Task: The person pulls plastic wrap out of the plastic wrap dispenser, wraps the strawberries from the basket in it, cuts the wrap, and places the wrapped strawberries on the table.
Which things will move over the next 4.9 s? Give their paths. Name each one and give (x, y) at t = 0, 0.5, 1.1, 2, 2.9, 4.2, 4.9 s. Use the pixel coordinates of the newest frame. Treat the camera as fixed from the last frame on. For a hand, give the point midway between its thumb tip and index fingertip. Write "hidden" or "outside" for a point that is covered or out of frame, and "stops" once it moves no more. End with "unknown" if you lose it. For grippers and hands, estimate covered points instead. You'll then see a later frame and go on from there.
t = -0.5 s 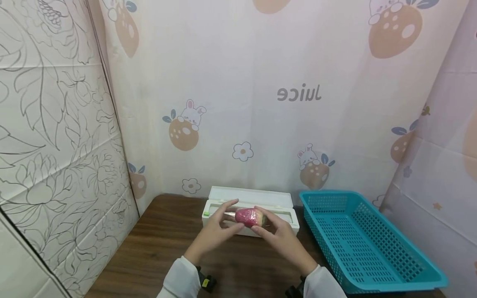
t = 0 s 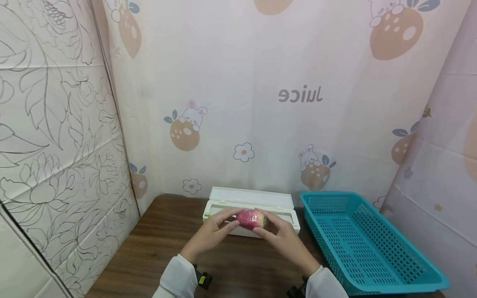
right hand: (261, 220) (261, 220) (265, 216) (264, 222) (265, 215) (264, 223) (262, 232)

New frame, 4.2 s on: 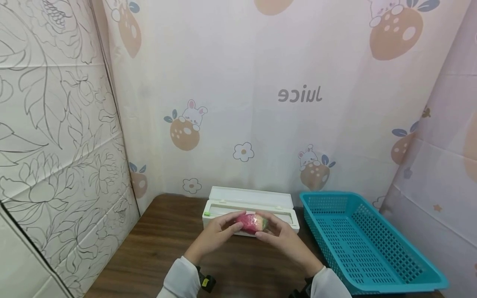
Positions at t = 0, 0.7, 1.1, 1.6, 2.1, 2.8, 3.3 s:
plastic-wrapped strawberry: (253, 223) (250, 227) (249, 228) (250, 231) (252, 240) (251, 253) (250, 264)
left hand: (251, 220) (251, 226) (250, 228) (252, 232) (252, 241) (251, 256) (251, 267)
right hand: (264, 222) (261, 231) (262, 232) (261, 235) (262, 244) (260, 258) (260, 269)

